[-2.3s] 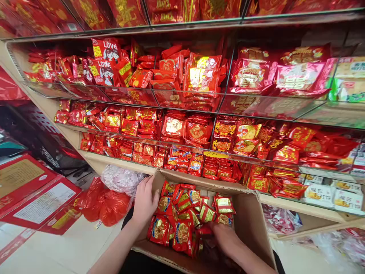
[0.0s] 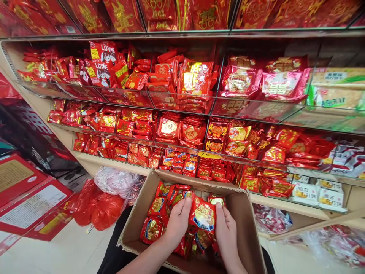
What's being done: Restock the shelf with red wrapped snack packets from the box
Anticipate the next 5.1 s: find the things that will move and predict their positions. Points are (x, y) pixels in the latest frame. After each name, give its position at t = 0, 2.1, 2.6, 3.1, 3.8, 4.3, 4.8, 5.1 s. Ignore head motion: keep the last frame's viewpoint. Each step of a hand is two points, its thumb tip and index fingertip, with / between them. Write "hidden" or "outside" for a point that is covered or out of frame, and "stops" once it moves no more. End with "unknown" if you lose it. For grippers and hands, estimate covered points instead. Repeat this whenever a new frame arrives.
red snack packet with blue and gold label: hidden hidden hidden (175, 208) (200, 208) (203, 212) (202, 213) (203, 219)

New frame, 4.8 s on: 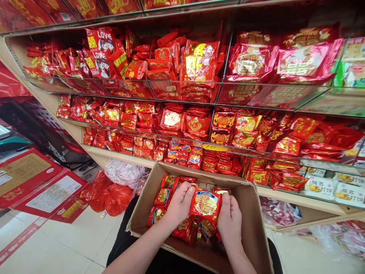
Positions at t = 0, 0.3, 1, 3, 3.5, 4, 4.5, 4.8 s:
red snack packet with blue and gold label: hidden hidden hidden hidden hidden (170, 183) (203, 196) (204, 197)
left hand: (195, 188)/(194, 196) (192, 194)/(193, 201) (198, 190)/(194, 194) (155, 185)/(156, 181) (166, 196)/(170, 185) (177, 193)/(173, 190) (195, 179)/(196, 189) (194, 180)/(194, 188)
right hand: (224, 195)/(219, 202) (225, 197)/(218, 202) (203, 213)/(204, 206) (218, 160)/(221, 156) unknown

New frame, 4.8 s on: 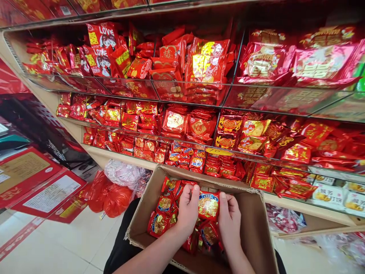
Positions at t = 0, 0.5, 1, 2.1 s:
right hand: (222, 194)/(220, 200) (225, 194)/(218, 201) (223, 196)/(219, 204) (223, 203)/(223, 197)

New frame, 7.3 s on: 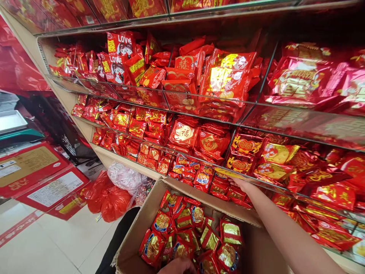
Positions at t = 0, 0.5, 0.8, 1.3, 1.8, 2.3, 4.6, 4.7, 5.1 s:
red snack packet with blue and gold label: hidden hidden hidden (215, 249) (217, 258) (219, 270) hidden hidden hidden
left hand: outside outside/(199, 268) (181, 271)/(192, 245) (218, 255)/(211, 242) (204, 234)/(203, 245) (205, 240)/(204, 247) (156, 201)/(154, 187) (156, 201)/(153, 186) (187, 243)/(196, 233)
right hand: (227, 174)/(225, 175) (225, 183)/(227, 180) (229, 245)/(227, 233) (233, 243)/(224, 245) (241, 241)/(234, 256) (247, 255)/(232, 256) unknown

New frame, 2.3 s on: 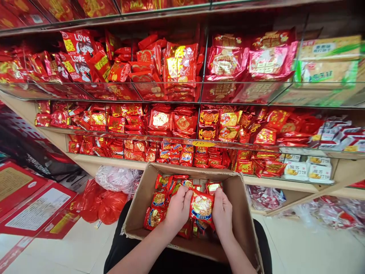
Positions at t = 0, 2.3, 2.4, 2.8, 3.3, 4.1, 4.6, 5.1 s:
red snack packet with gold back: hidden hidden hidden hidden hidden (184, 205) (198, 200) (199, 198)
left hand: (190, 192)/(191, 198) (150, 184)/(146, 174) (149, 184)/(144, 173) (181, 206)/(187, 198) (184, 209)/(185, 210) (187, 202)/(187, 205) (189, 187)/(191, 196) (186, 182)/(190, 190)

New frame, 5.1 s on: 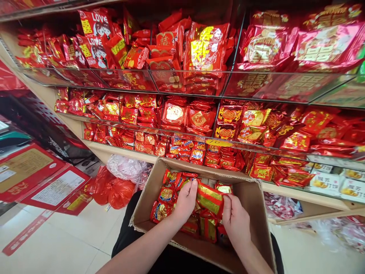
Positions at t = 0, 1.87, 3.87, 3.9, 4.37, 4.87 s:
red snack packet with gold back: (210, 199) (226, 196) hidden hidden hidden hidden
right hand: (225, 200)/(221, 199) (227, 210)/(227, 205) unknown

